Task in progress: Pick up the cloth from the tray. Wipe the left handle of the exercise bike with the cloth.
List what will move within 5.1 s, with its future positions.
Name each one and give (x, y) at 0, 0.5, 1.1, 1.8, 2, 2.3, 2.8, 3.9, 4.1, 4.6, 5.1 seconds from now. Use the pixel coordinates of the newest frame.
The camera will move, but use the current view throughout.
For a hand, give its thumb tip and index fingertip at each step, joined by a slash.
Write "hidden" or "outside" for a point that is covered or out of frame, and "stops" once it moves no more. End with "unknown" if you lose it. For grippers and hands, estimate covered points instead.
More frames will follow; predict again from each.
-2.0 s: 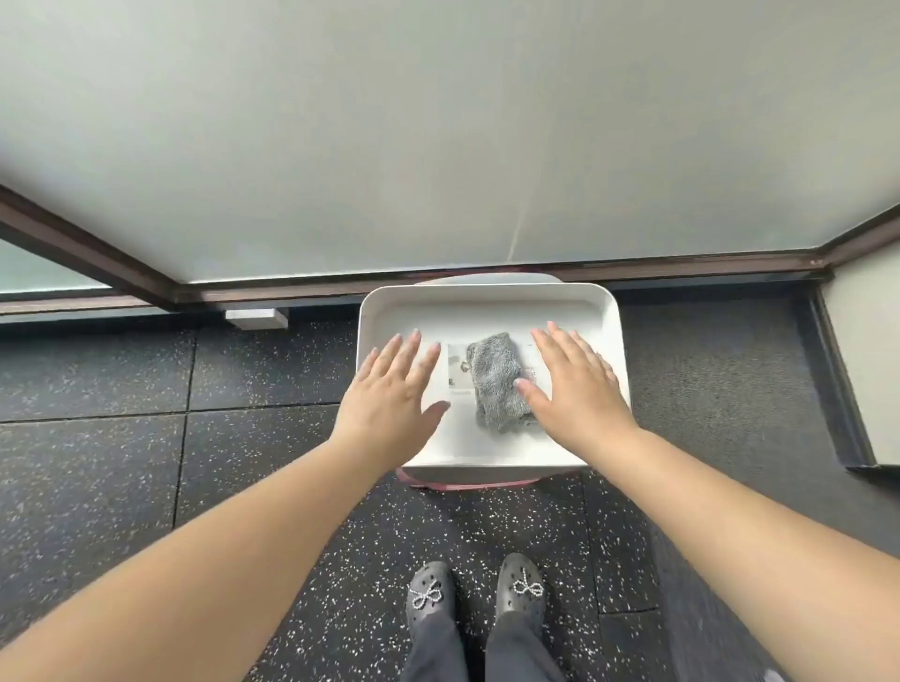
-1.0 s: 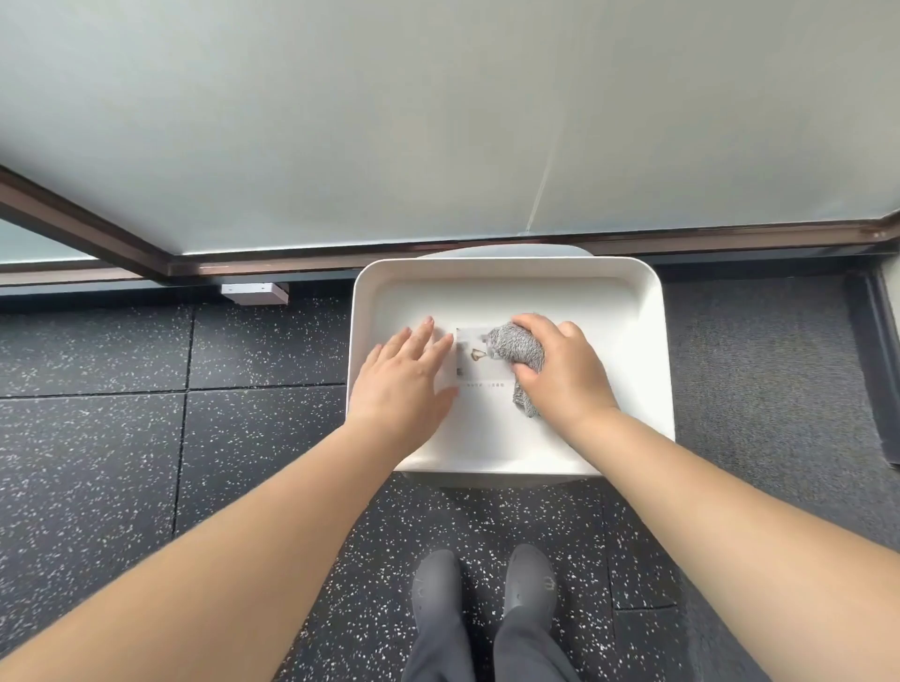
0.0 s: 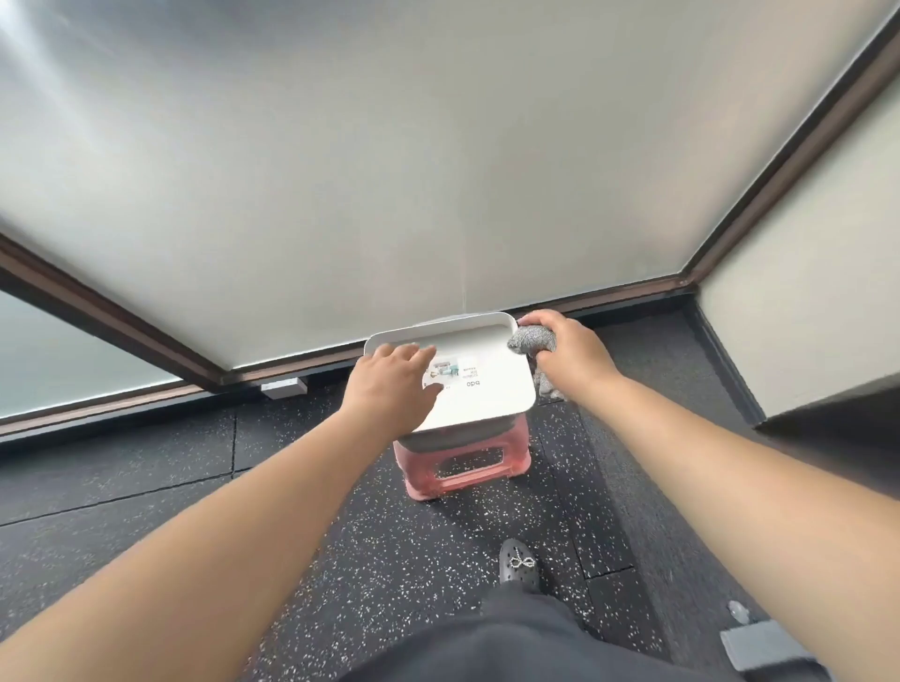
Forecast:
gray cloth: (534, 345) (652, 531) outside hidden hidden hidden hidden hidden hidden hidden hidden
left hand: (443, 377)/(433, 337) (511, 508)/(528, 448) outside outside outside unknown
right hand: (549, 354)/(523, 325) (629, 518)/(647, 494) outside unknown

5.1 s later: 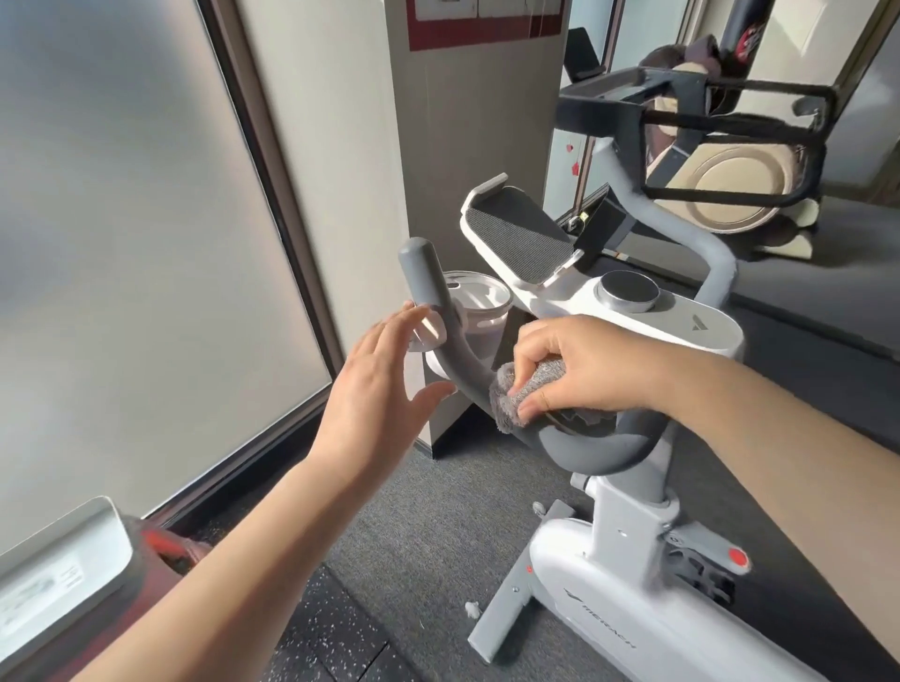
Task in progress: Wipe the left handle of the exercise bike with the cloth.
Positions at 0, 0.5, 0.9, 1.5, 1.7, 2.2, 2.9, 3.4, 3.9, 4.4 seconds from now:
gray cloth: (526, 392) (575, 407) (589, 421) (642, 405) (619, 446) (672, 360) (658, 373) (629, 337) (462, 270) (458, 275)
left hand: (449, 388)/(429, 310) (482, 414)/(456, 339) (485, 417)/(495, 386) (592, 455)/(516, 382) (600, 458)/(517, 383) (597, 452)/(516, 380) (603, 454)/(521, 380) (601, 448)/(513, 389) (506, 391)/(420, 299) (496, 384)/(432, 305)
right hand: (503, 406)/(514, 385) (563, 439)/(568, 414) (580, 454)/(595, 431) (649, 414)/(636, 405) (632, 450)/(612, 438) (683, 371)/(657, 360) (672, 381)/(646, 370) (612, 309)/(588, 305) (442, 242)/(438, 234) (435, 256)/(431, 253)

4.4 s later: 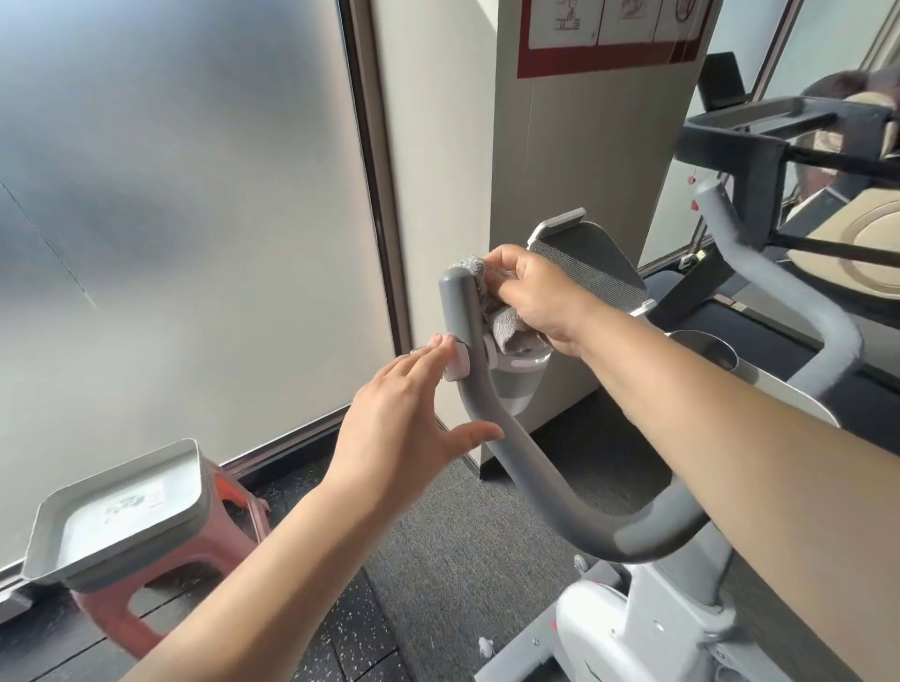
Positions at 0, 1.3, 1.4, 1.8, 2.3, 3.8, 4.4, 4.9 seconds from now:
gray cloth: (499, 309) (521, 336) (532, 337) (543, 419) (563, 442) (696, 463) (663, 456) (569, 406)
left hand: (506, 431)/(460, 337) (516, 408)/(467, 350) (517, 408)/(467, 351) (514, 425)/(466, 348) (562, 470)/(478, 345) (673, 541)/(565, 435) (632, 491)/(615, 412) (555, 411)/(536, 381)
right hand: (480, 286)/(475, 283) (483, 327)/(494, 318) (501, 332)/(509, 319) (499, 389)/(517, 383) (511, 413)/(521, 404) (664, 473)/(661, 474) (642, 457)/(615, 427) (572, 443)/(551, 383)

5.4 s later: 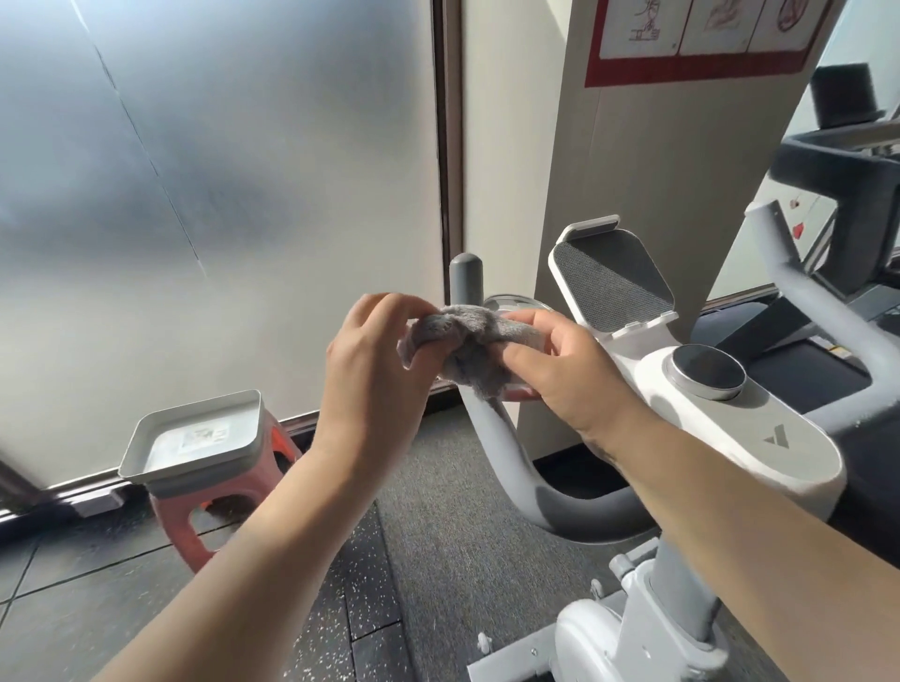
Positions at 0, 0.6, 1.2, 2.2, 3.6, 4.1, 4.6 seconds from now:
gray cloth: (472, 345) (399, 350) (422, 345) (423, 306) (452, 422) (487, 486) (558, 553)
left hand: (449, 329)/(436, 314) (411, 292)/(390, 292) (428, 360)/(401, 314) (432, 329)/(444, 304) (455, 410)/(444, 397) (493, 491)/(487, 480) (587, 542)/(536, 530)
right hand: (494, 349)/(489, 320) (396, 359)/(407, 330) (434, 337)/(436, 320) (469, 337)/(479, 278) (494, 362)/(485, 302) (620, 448)/(596, 434) (670, 478)/(643, 468)

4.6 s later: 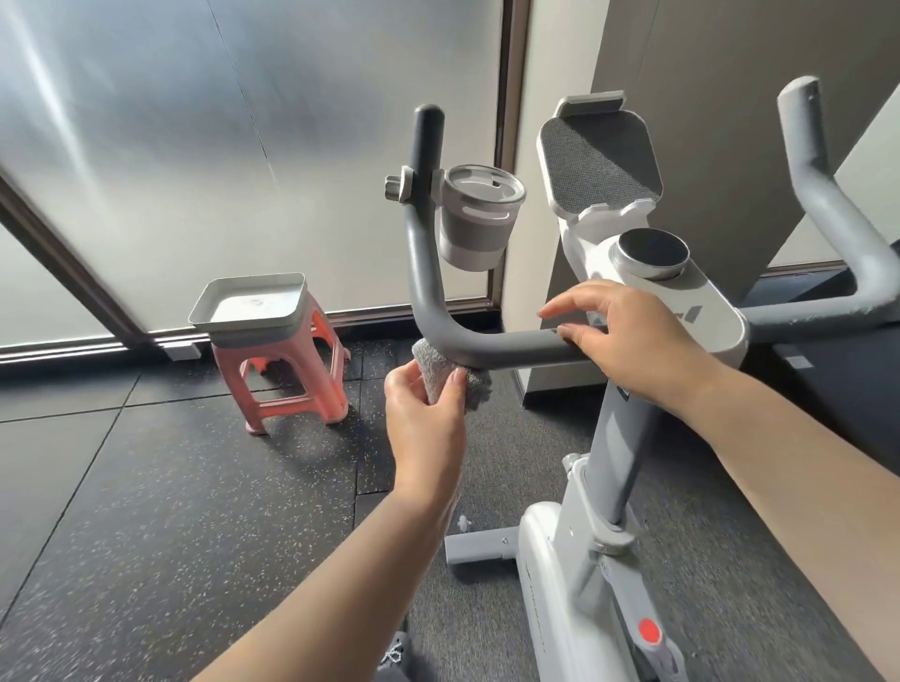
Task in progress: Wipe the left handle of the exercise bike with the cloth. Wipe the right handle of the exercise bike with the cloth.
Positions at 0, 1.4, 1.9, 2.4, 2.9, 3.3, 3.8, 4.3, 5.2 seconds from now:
gray cloth: (447, 373) (427, 364) (456, 372) (427, 421) (303, 586) outside outside hidden hidden
left hand: (468, 364)/(439, 357) (428, 353)/(410, 337) (478, 364)/(454, 350) (428, 428)/(411, 406) (318, 607)/(318, 546) outside outside unknown
right hand: (561, 328)/(537, 314) (619, 339)/(559, 323) (617, 340)/(558, 323) (562, 386)/(536, 343) (475, 637)/(452, 588) outside outside unknown

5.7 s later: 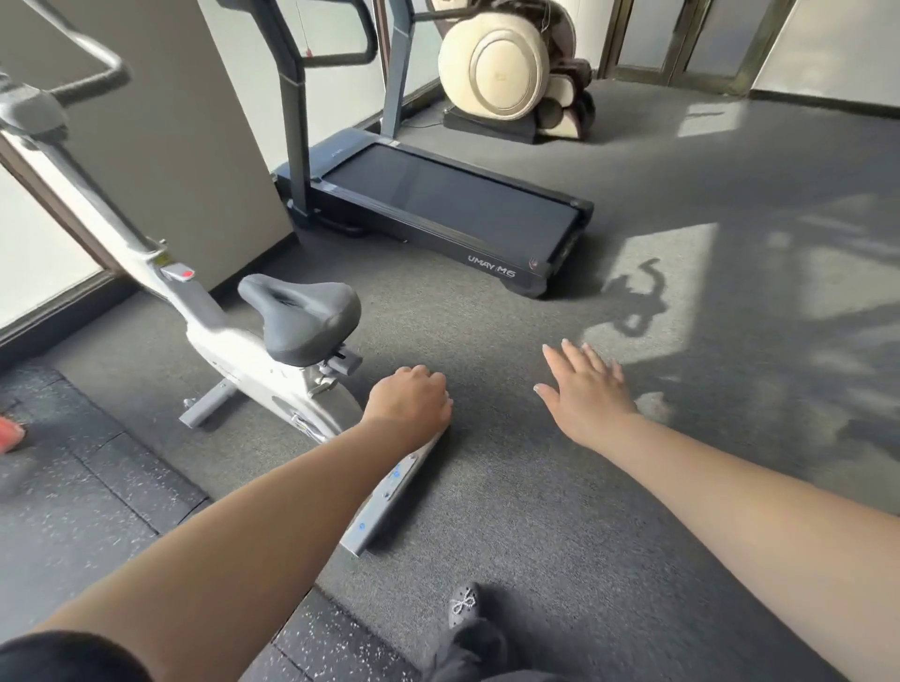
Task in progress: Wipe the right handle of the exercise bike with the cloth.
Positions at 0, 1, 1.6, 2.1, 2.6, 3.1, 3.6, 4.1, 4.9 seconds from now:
gray cloth: hidden hidden hidden (338, 156) (291, 139) (211, 122) (126, 55) (47, 30) outside
left hand: (449, 391)/(432, 393) (457, 227)/(446, 234) (395, 172)/(380, 189) (346, 147)/(328, 144) (298, 132)/(289, 138) (219, 123)/(196, 114) (129, 54)/(113, 43) (48, 25)/(18, 7) (41, 3)/outside
right hand: (539, 380)/(549, 341) (529, 214)/(524, 201) (433, 158)/(427, 155) (373, 137)/(363, 131) (320, 121)/(306, 115) (245, 114)/(228, 104) (182, 89)/(161, 77) (87, 22)/(59, 2) (60, 11)/outside

